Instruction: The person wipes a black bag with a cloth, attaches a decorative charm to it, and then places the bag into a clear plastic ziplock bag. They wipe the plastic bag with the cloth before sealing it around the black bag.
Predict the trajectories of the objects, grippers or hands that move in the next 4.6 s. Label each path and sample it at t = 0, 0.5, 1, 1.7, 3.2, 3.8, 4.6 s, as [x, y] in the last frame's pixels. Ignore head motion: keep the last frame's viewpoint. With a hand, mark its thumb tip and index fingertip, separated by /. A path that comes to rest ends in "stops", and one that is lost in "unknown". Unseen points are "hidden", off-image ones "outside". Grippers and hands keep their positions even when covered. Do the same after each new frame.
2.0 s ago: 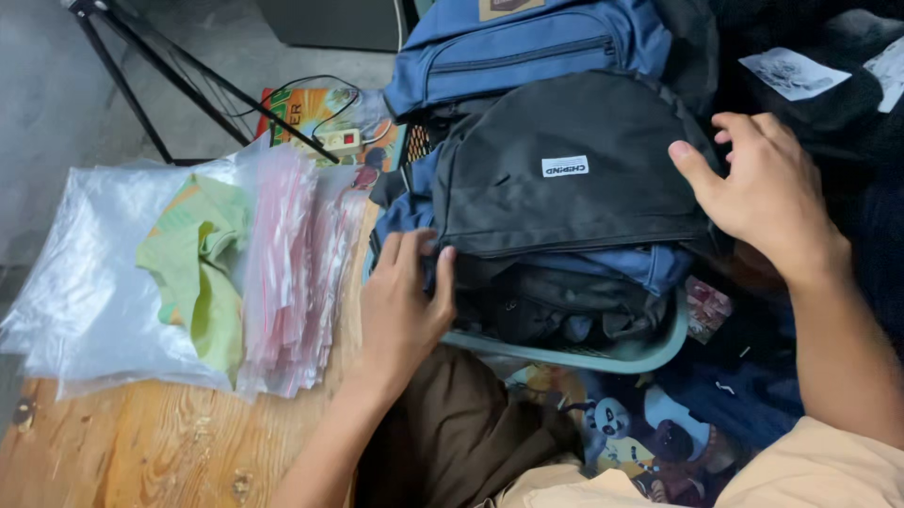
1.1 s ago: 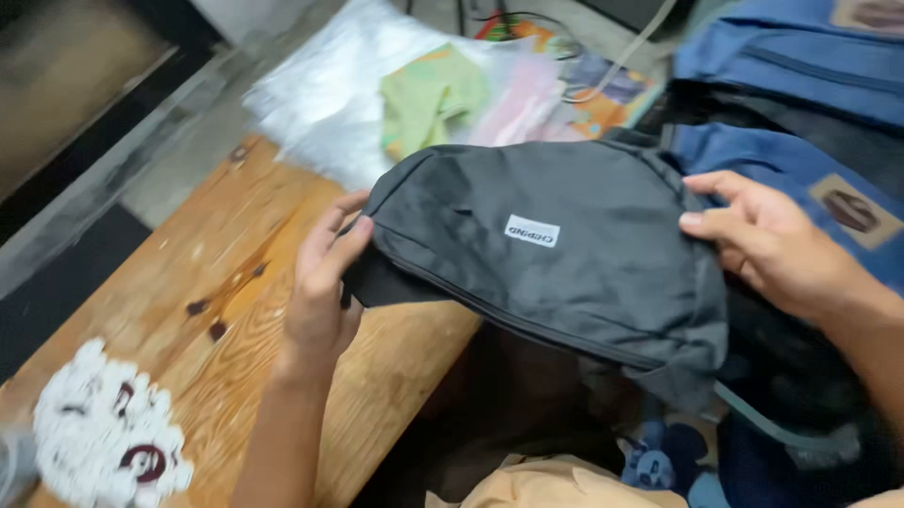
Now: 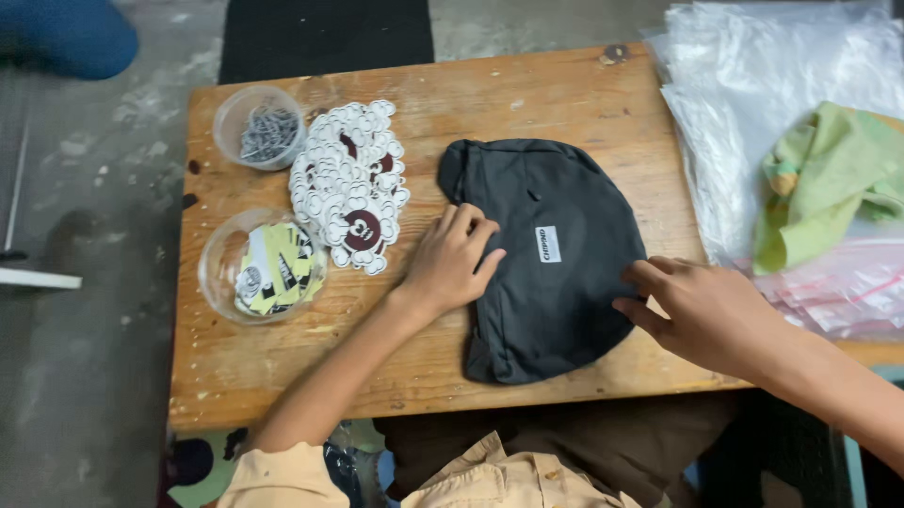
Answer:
light green cloth: [831, 181] [831, 181] [831, 181] [811, 202] [578, 400] [568, 272] [600, 388]
left hand: [503, 253]/[494, 230] [350, 268]/[350, 261] [521, 277]/[527, 258] [498, 237]/[485, 193] [484, 233]/[490, 194] [496, 246]/[495, 196] [515, 261]/[546, 229]
right hand: [622, 306]/[638, 291] [456, 249]/[459, 235] [754, 168]/[778, 151] [823, 144]/[864, 143] [536, 386]/[525, 369] [532, 225]/[530, 215] [565, 344]/[538, 326]

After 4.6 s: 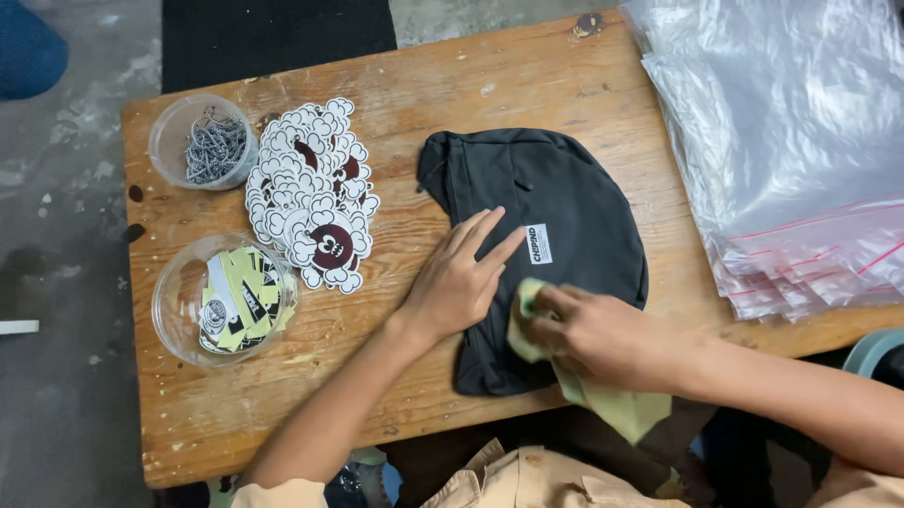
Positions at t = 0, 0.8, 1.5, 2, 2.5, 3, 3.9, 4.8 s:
light green cloth: [600, 392] [559, 292] [607, 330] [657, 331] [600, 220] [637, 347] [569, 368] [539, 254]
left hand: [498, 265]/[528, 228] [504, 244]/[505, 246] [521, 268]/[519, 244] [527, 268]/[528, 222] [526, 265]/[530, 219] [526, 266]/[532, 219] [481, 235]/[497, 213] [472, 243]/[472, 199]
right hand: [559, 348]/[530, 332] [528, 242]/[522, 220] [569, 278]/[557, 250] [604, 294]/[597, 271] [530, 145]/[527, 133] [615, 286]/[609, 267] [524, 305]/[514, 290] [528, 192]/[520, 165]

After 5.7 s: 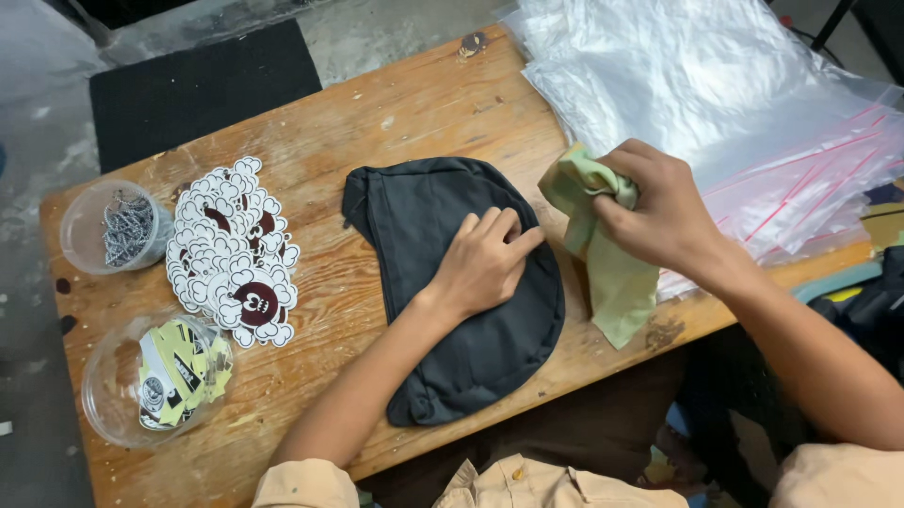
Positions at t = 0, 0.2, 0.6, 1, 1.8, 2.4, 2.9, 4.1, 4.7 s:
black bag with white label: [441, 261] [435, 254] [429, 262] [461, 318] [456, 304] stops
light green cloth: [605, 247] [593, 255] [572, 277] [559, 410] [614, 335] [522, 221] [475, 191] [563, 268] [559, 264]
left hand: [519, 249]/[548, 231] [516, 239]/[531, 236] [514, 232]/[524, 233] [507, 230]/[517, 228] [526, 250]/[525, 198] [406, 269]/[398, 232] [391, 263]/[382, 229] [471, 327]/[447, 254] [468, 325]/[444, 253]
right hand: [606, 198]/[585, 183] [587, 198]/[571, 186] [519, 217]/[522, 208] [590, 426]/[556, 415] [579, 294]/[579, 282] [467, 173]/[464, 153] [417, 234]/[411, 230] [525, 206]/[512, 194] [523, 215]/[495, 188]

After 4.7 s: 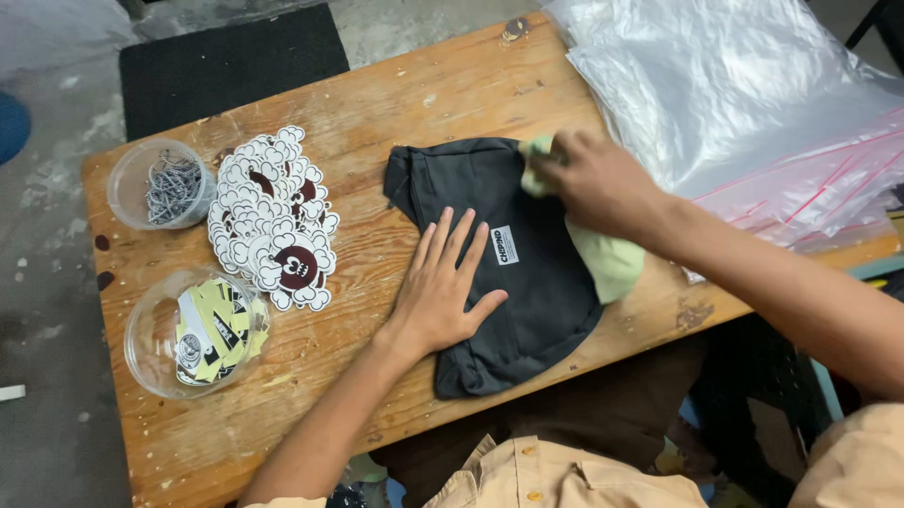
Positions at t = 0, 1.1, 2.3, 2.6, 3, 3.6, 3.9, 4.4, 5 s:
black bag with white label: [508, 264] [508, 264] [508, 264] [508, 268] [489, 188] [470, 257] [489, 250] stops
light green cloth: [596, 243] [622, 311] [665, 379] [623, 336] [612, 238] [570, 192] [480, 198] [536, 340] [489, 307]
left hand: [508, 296]/[487, 225] [506, 294]/[487, 223] [504, 294]/[486, 225] [500, 292]/[483, 224] [371, 271]/[383, 291] [435, 241]/[414, 259] [435, 235]/[397, 205] [420, 239]/[411, 204] [448, 261]/[455, 215]
right hand: [563, 194]/[537, 166] [604, 274]/[572, 249] [630, 357]/[595, 344] [583, 305]/[580, 294] [654, 147]/[679, 179] [565, 128]/[579, 84] [453, 135]/[468, 112] [460, 311]/[466, 303] [491, 339]/[484, 320]

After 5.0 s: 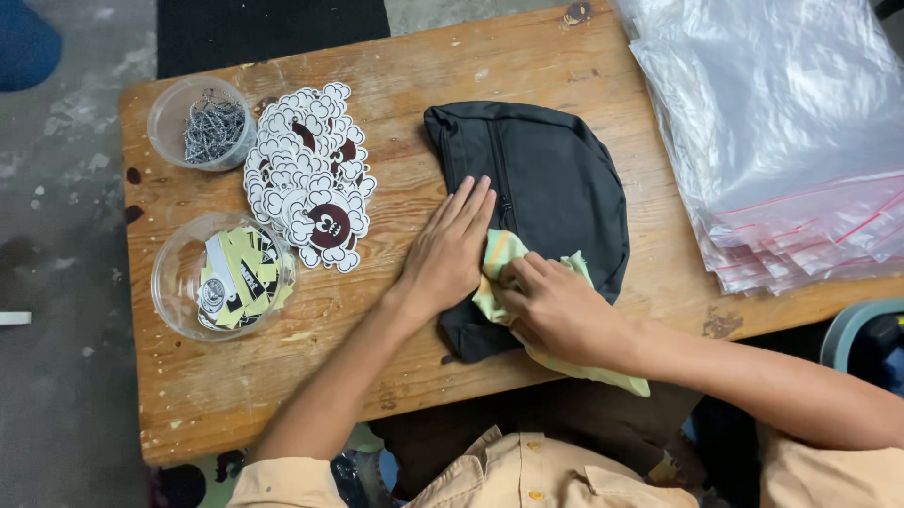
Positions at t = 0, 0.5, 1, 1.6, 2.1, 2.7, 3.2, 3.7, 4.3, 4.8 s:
black bag with white label: [540, 223] [540, 223] [540, 223] [540, 223] [540, 223] [540, 223] [540, 223] [577, 277] [603, 248] [571, 259]
light green cloth: [516, 289] [575, 345] [604, 202] [555, 186] [592, 249] [570, 216] [642, 259] [750, 321] [641, 244] [730, 381]
left hand: [479, 239]/[494, 193] [503, 244]/[498, 196] [520, 265]/[503, 191] [513, 259]/[502, 191] [473, 234]/[487, 182] [468, 241]/[471, 177] [477, 251]/[528, 214] [580, 225]/[633, 221] [620, 169]/[632, 182] [634, 187]/[637, 183]
right hand: [513, 322]/[509, 302] [571, 335]/[565, 324] [605, 214]/[601, 195] [520, 122]/[517, 101] [555, 297]/[531, 285] [496, 223]/[486, 199] [648, 209]/[636, 167] [732, 260]/[712, 270] [645, 184]/[640, 162] [678, 325]/[668, 318]

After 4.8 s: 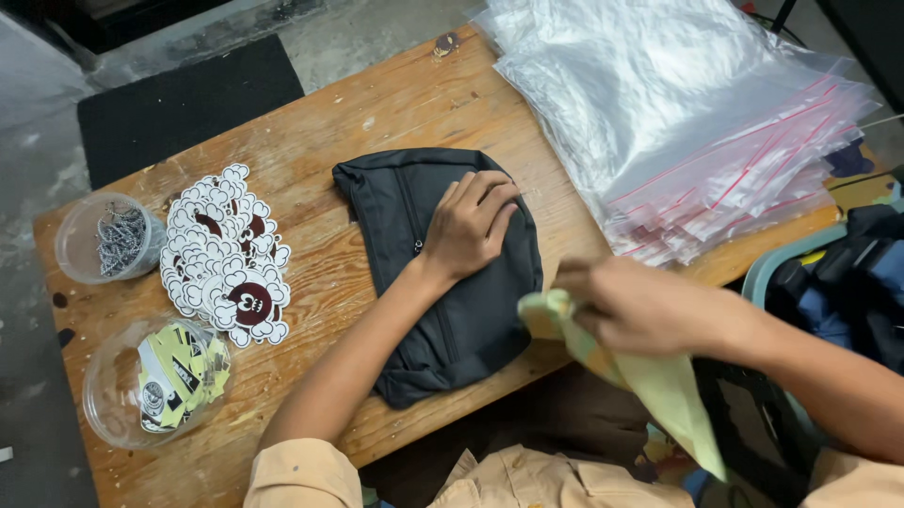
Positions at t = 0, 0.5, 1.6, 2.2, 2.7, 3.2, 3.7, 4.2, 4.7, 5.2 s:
black bag with white label: [455, 292] [454, 299] [484, 272] [443, 297] [443, 297] [464, 308] [434, 275] [442, 273] stops
light green cloth: [636, 370] [441, 144] [447, 271] [412, 233] [417, 246] [421, 296] [517, 259] [564, 176] [615, 88] hidden
left hand: [515, 202]/[518, 198] [503, 227]/[498, 226] [322, 257]/[334, 242] [371, 281]/[360, 255] [350, 274]/[339, 254] [281, 289]/[266, 280] [416, 296]/[418, 261] [437, 299]/[441, 265] [215, 368]/[209, 345] [80, 414]/[64, 378]
right hand: [578, 327]/[573, 320] [454, 99]/[437, 96] [381, 312]/[405, 273] [386, 186]/[374, 161] [398, 201]/[388, 169] [372, 265]/[400, 247] [441, 224]/[464, 217] unknown

